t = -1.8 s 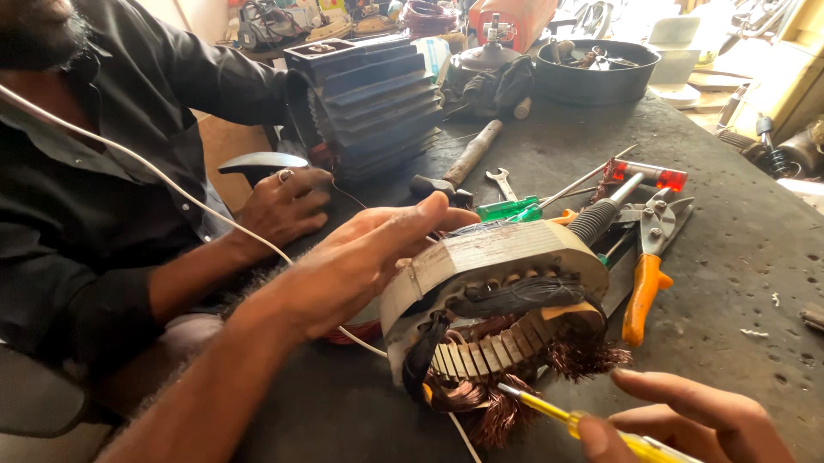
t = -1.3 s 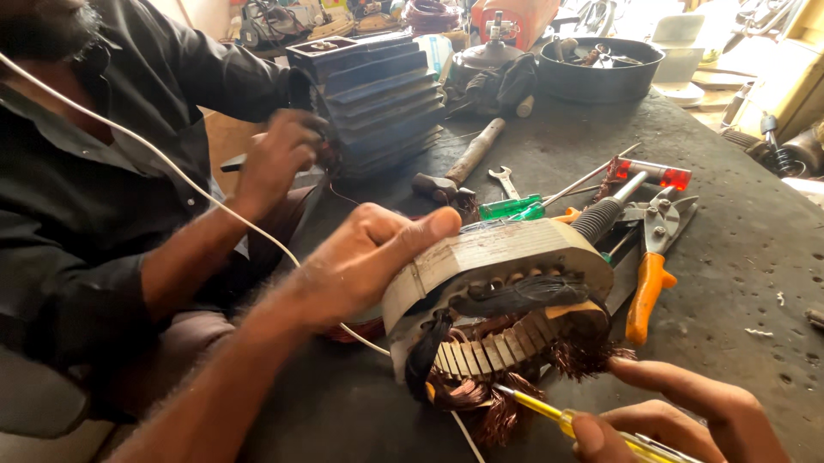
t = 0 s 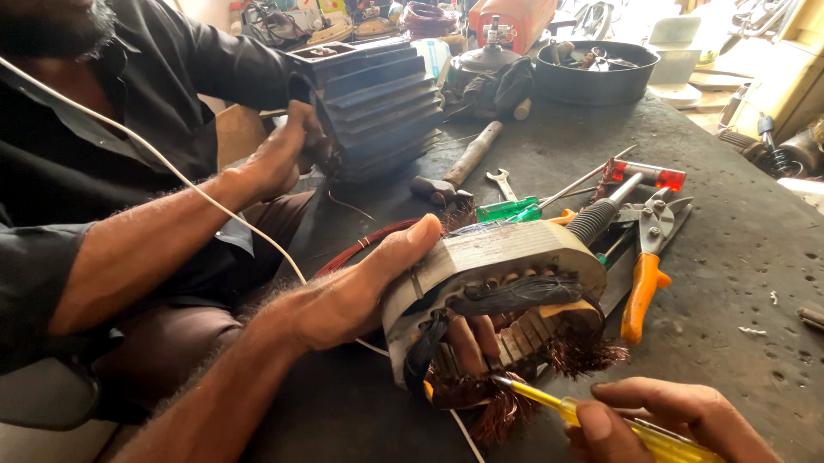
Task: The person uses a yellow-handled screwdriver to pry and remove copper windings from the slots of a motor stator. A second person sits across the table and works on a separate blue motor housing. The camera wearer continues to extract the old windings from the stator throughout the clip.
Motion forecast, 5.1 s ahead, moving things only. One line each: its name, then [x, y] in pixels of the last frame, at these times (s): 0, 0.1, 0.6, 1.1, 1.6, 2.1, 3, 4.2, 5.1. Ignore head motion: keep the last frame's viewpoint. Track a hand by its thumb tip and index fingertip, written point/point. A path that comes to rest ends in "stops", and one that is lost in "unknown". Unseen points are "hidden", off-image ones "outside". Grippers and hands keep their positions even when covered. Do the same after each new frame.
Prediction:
yellow-handled screwdriver: [590, 417] [590, 416] [597, 414] [585, 418] [594, 402] [586, 429] [588, 396] [619, 394] [621, 397]
left hand: [426, 219]/[498, 291] [423, 220]/[505, 292] [432, 222]/[503, 287] [438, 227]/[499, 316] [431, 224]/[490, 297] [429, 219]/[480, 263] [344, 145]/[422, 172] [410, 178]/[492, 241] [475, 276]/[482, 216]
right hand: [592, 395]/[621, 395] [591, 395]/[626, 395] [605, 387]/[636, 384] [583, 399]/[619, 395] [590, 397]/[616, 398] [582, 408]/[610, 397] [595, 407]/[602, 368] [625, 408]/[620, 376] [627, 408]/[622, 378]

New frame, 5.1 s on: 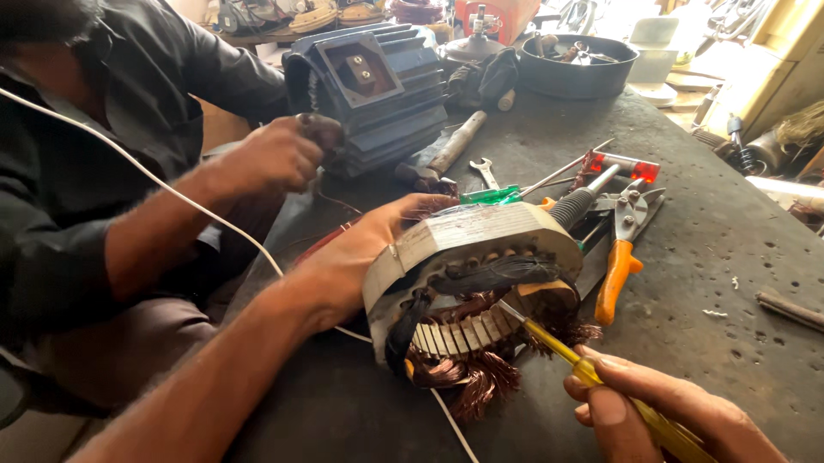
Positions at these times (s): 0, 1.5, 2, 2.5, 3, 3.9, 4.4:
yellow-handled screwdriver: [595, 379] [578, 413] [569, 409] [559, 405] [578, 398] [550, 405] [555, 409]
left hand: [454, 261]/[463, 203] [363, 148]/[408, 128] [401, 215]/[374, 254] [413, 246]/[434, 301] [402, 221]/[464, 258] [402, 254]/[454, 281] [403, 260]/[443, 291]
right hand: [600, 390]/[596, 362] [576, 404]/[600, 405] [557, 398]/[611, 369] [565, 410]/[603, 369] [570, 380]/[615, 343] [542, 388]/[597, 356] [552, 388]/[602, 367]

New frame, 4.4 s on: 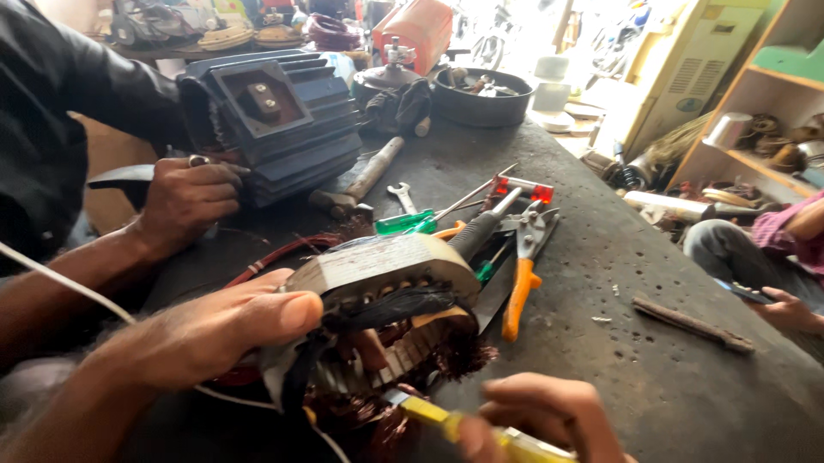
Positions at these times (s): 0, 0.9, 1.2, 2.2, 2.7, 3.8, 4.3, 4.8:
yellow-handled screwdriver: [470, 432] [467, 437] [480, 436] [479, 433] [479, 430] [479, 414] [480, 412] [472, 415]
left hand: [306, 301]/[358, 325] [307, 302]/[375, 308] [305, 307]/[374, 328] [313, 303]/[375, 336] [308, 302]/[369, 350] [300, 289]/[405, 295] [314, 291]/[392, 330] [309, 297]/[403, 306]
right hand: [466, 411]/[510, 385] [469, 417]/[510, 397] [466, 414]/[509, 396] [495, 416]/[550, 400] [494, 411]/[542, 392] [473, 401]/[512, 378] [469, 406]/[502, 378] [467, 404]/[491, 392]

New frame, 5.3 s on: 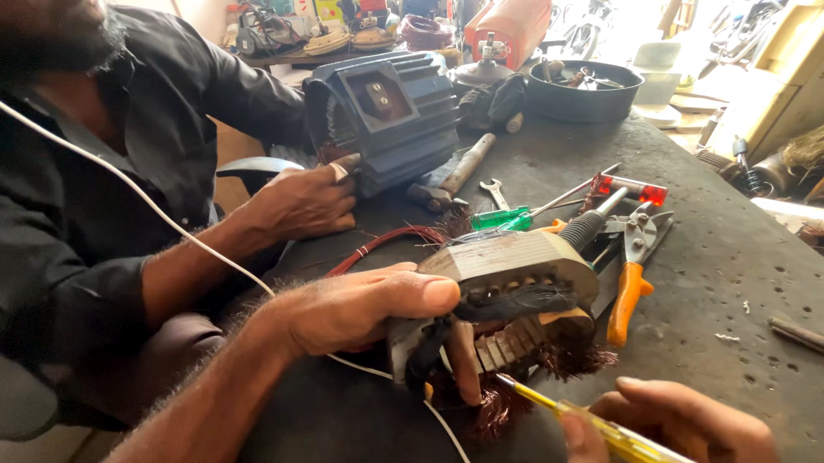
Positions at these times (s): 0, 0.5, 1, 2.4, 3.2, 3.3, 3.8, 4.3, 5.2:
yellow-handled screwdriver: [586, 422] [600, 412] [601, 412] [609, 409] [599, 425] [600, 425] [596, 404] [608, 401] [593, 422]
left hand: [446, 286]/[465, 376] [447, 281]/[473, 365] [445, 286]/[479, 343] [410, 214]/[480, 261] [442, 259]/[473, 333] [439, 264]/[476, 346] [441, 255]/[494, 326] [411, 198]/[492, 268] [438, 240]/[493, 299]
right hand: [583, 416]/[622, 395] [595, 393]/[642, 373] [600, 392]/[633, 384] [622, 390]/[634, 381] [587, 398]/[640, 371] [589, 400]/[642, 373] [593, 396]/[614, 388] [617, 392]/[640, 386] [577, 405]/[604, 397]

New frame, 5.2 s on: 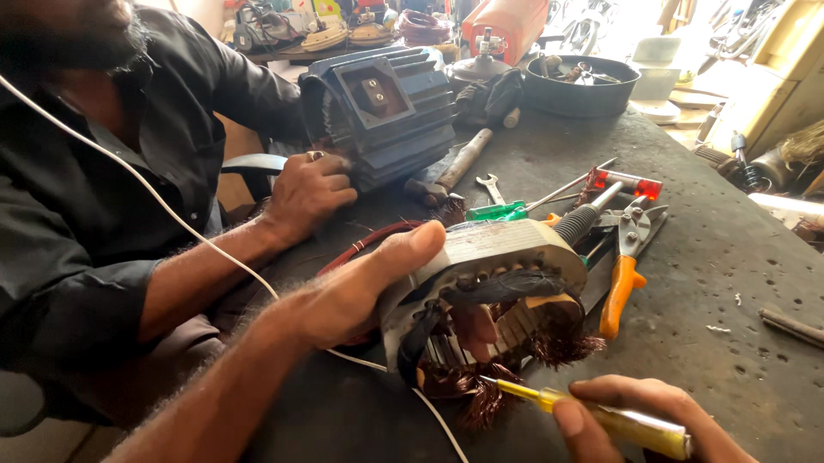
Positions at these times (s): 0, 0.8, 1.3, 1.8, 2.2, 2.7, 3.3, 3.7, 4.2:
yellow-handled screwdriver: [586, 413] [594, 405] [591, 400] [590, 399] [589, 397] [613, 422] [609, 411] [604, 406] [600, 411]
left hand: [430, 231]/[485, 290] [437, 240]/[493, 288] [433, 238]/[511, 290] [431, 245]/[511, 291] [439, 247]/[506, 280] [432, 248]/[501, 288] [436, 242]/[487, 309] [429, 241]/[500, 298] [434, 246]/[512, 282]
right hand: [571, 396]/[597, 388] [586, 388]/[620, 390] [579, 388]/[609, 383] [576, 389]/[605, 382] [582, 387]/[611, 383] [611, 392]/[642, 398] [607, 385]/[633, 381] [599, 387]/[620, 381] [590, 395]/[615, 383]

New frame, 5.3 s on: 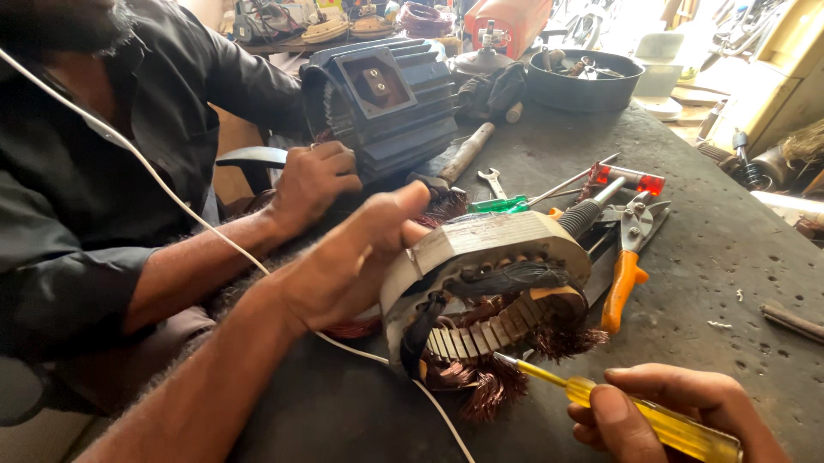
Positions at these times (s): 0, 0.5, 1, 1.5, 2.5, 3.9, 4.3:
yellow-handled screwdriver: [615, 405] [614, 402] [604, 400] [601, 403] [600, 401] [596, 397] [587, 395]
left hand: [413, 185]/[472, 270] [451, 233]/[459, 217] [449, 217]/[435, 217] [420, 248]/[449, 277] [410, 195]/[464, 265] [441, 205]/[427, 176] [458, 278]/[479, 199]
right hand: [619, 381]/[638, 376] [612, 385]/[634, 376] [595, 384]/[620, 376] [590, 387]/[615, 380] [588, 385]/[615, 377] [584, 385]/[615, 371] [569, 386]/[597, 371]

